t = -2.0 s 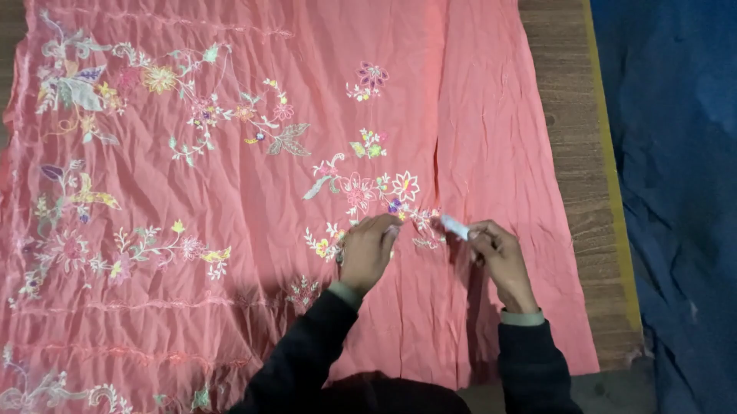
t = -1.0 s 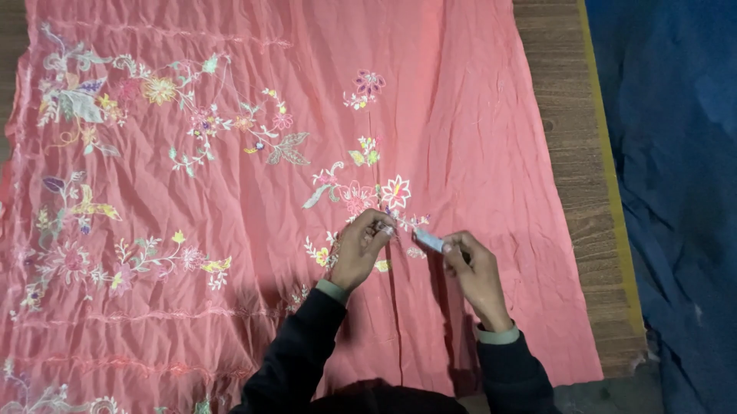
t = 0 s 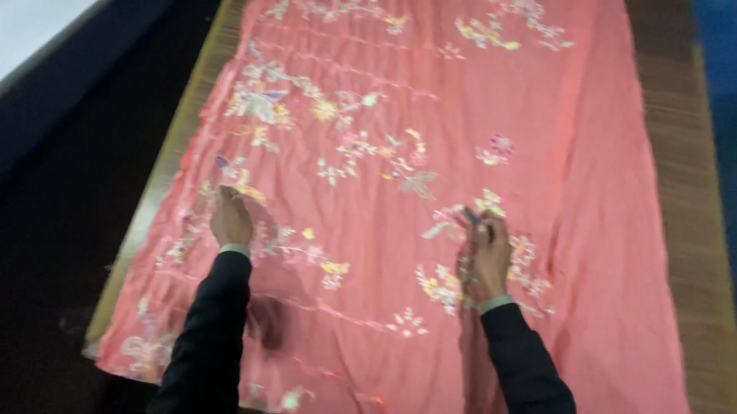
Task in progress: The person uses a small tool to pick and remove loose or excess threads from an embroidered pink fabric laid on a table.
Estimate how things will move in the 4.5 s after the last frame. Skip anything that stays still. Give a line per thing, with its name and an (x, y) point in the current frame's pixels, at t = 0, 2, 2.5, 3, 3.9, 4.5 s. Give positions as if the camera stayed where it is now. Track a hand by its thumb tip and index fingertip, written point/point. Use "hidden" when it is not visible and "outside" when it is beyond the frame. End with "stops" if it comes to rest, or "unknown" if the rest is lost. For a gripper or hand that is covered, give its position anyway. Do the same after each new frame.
small metal blade: (472, 217) (475, 144) (349, 93) (271, 12) (267, 9) (275, 30)
left hand: (236, 198)/(234, 197) (135, 84)/(137, 64) (264, 71)/(262, 62) (270, 57)/(271, 54) (281, 67)/(275, 65) (268, 52)/(270, 49)
right hand: (480, 229)/(477, 226) (468, 156)/(468, 155) (351, 104)/(349, 104) (277, 15)/(279, 21) (274, 10)/(275, 16) (280, 30)/(284, 35)

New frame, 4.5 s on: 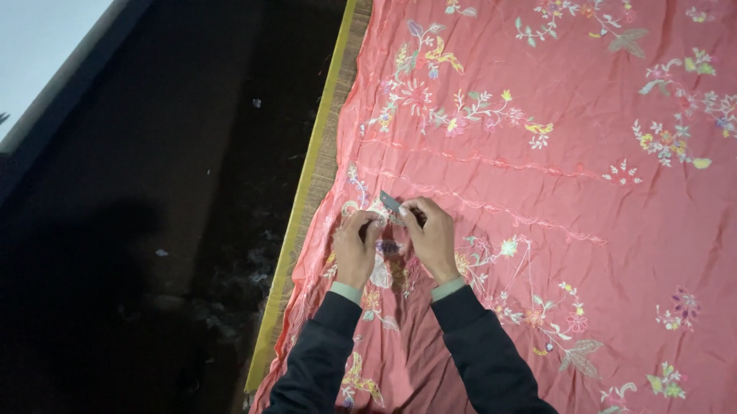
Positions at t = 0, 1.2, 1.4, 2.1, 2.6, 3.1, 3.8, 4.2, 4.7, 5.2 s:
small metal blade: (391, 204) (382, 215) (367, 223) (355, 237) (374, 249) (378, 237) (370, 263) (444, 271) (440, 273) (439, 267)
left hand: (377, 222)/(379, 219) (351, 222)/(355, 220) (350, 224)/(351, 222) (333, 228)/(334, 226) (333, 237)/(338, 228) (335, 232)/(337, 232) (255, 222)/(261, 221) (329, 222)/(336, 213) (380, 238)/(381, 233) (382, 237)/(384, 231)
right hand: (401, 207)/(402, 207) (391, 225)/(390, 221) (376, 229)/(375, 223) (363, 240)/(361, 233) (385, 255)/(380, 247) (388, 245)/(385, 238) (382, 270)/(376, 257) (454, 284)/(449, 274) (450, 285)/(446, 276) (448, 277)/(445, 269)

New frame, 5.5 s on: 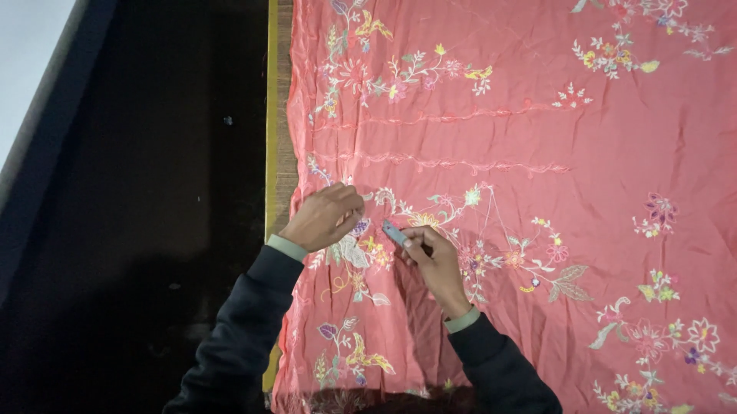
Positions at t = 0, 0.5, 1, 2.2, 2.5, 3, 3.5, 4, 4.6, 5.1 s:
small metal blade: (395, 235) (373, 217) (356, 178) (521, 221) (481, 188) (538, 214) (556, 242) (445, 211) (466, 219) (446, 214)
left hand: (358, 219)/(356, 215) (358, 210)/(355, 209) (342, 194)/(350, 193) (436, 224)/(438, 222) (453, 225)/(457, 223) (439, 239)/(449, 239) (433, 235)/(442, 240) (386, 238)/(388, 238) (402, 223)/(402, 221) (405, 225)/(405, 220)
right hand: (408, 242)/(404, 235) (387, 226)/(382, 216) (365, 194)/(360, 179) (528, 234)/(524, 224) (493, 201)/(486, 186) (554, 226)/(545, 212) (570, 251)/(555, 239) (461, 225)/(451, 209) (478, 232)/(470, 220) (460, 225)/(454, 214)

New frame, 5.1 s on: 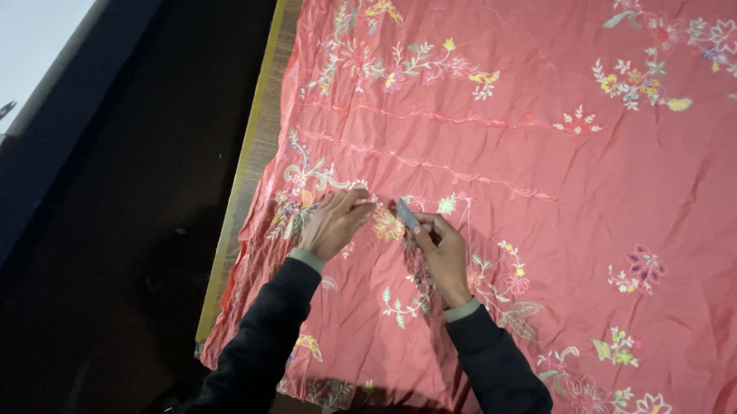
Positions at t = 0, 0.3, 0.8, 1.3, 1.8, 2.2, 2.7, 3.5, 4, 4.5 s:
small metal blade: (408, 216) (414, 222) (374, 232) (351, 215) (462, 225) (452, 218) (404, 207) (378, 220) (380, 245) (469, 280)
left hand: (367, 218)/(368, 213) (360, 229)/(358, 229) (354, 226)/(358, 226) (340, 217)/(341, 213) (403, 212)/(404, 207) (401, 219)/(401, 216) (397, 225)/(401, 225) (361, 219)/(362, 218) (350, 226)/(353, 221) (146, 181)/(132, 153)
right hand: (419, 230)/(416, 217) (424, 235)/(420, 222) (384, 239)/(379, 229) (364, 223)/(357, 210) (468, 242)/(466, 228) (459, 235)/(459, 220) (420, 214)/(412, 204) (391, 233)/(385, 219) (392, 249)/(384, 238) (486, 293)/(478, 282)

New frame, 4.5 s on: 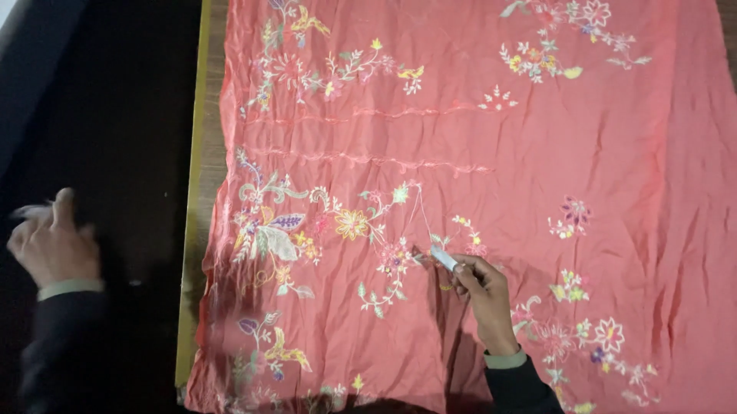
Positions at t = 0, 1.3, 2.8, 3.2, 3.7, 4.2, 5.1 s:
small metal blade: (443, 258) (476, 196) (425, 182) (477, 182) (442, 244) (482, 245) (516, 235)
clump of loose pale threads: (35, 213) (219, 180) stops
left hand: (94, 226)/(73, 199) (425, 207)/(418, 208) (428, 199)/(431, 199) (426, 214)/(430, 215) (421, 238)/(430, 239) (432, 267)/(426, 267) (464, 244)/(457, 240)
right hand: (461, 266)/(452, 257) (479, 208)/(479, 206) (441, 188)/(437, 183) (490, 195)/(488, 189) (458, 253)/(455, 245) (493, 256)/(489, 252) (526, 248)/(523, 247)

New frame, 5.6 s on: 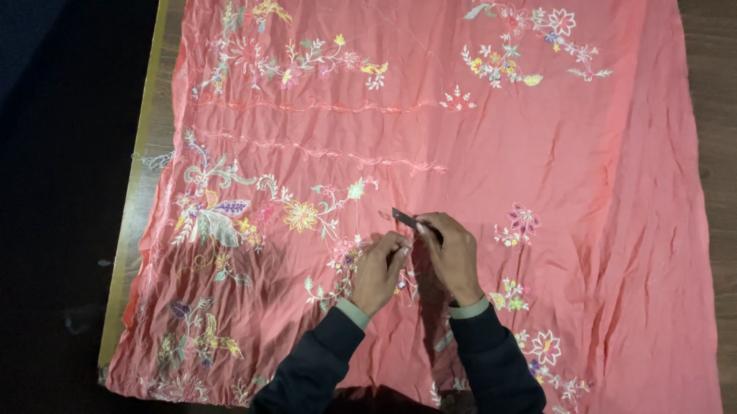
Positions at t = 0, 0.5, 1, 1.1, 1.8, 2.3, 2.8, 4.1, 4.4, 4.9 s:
small metal blade: (405, 220) (416, 227) (412, 232) (425, 238) (382, 259) (385, 258) (370, 259) (350, 245) (369, 257) (401, 253)
left hand: (406, 249)/(408, 248) (406, 257)/(412, 252) (401, 262)/(408, 260) (402, 265)/(408, 264) (359, 269)/(364, 269) (342, 275)/(346, 272) (359, 283)/(364, 287) (334, 266)/(333, 278) (324, 271)/(326, 282) (362, 271)/(360, 271)
right hand: (418, 226)/(416, 220) (428, 235)/(426, 230) (426, 240)/(425, 235) (439, 245)/(437, 239) (393, 267)/(391, 261) (397, 270)/(394, 265) (379, 271)/(378, 264) (363, 253)/(358, 242) (380, 268)/(377, 255) (410, 266)/(407, 257)

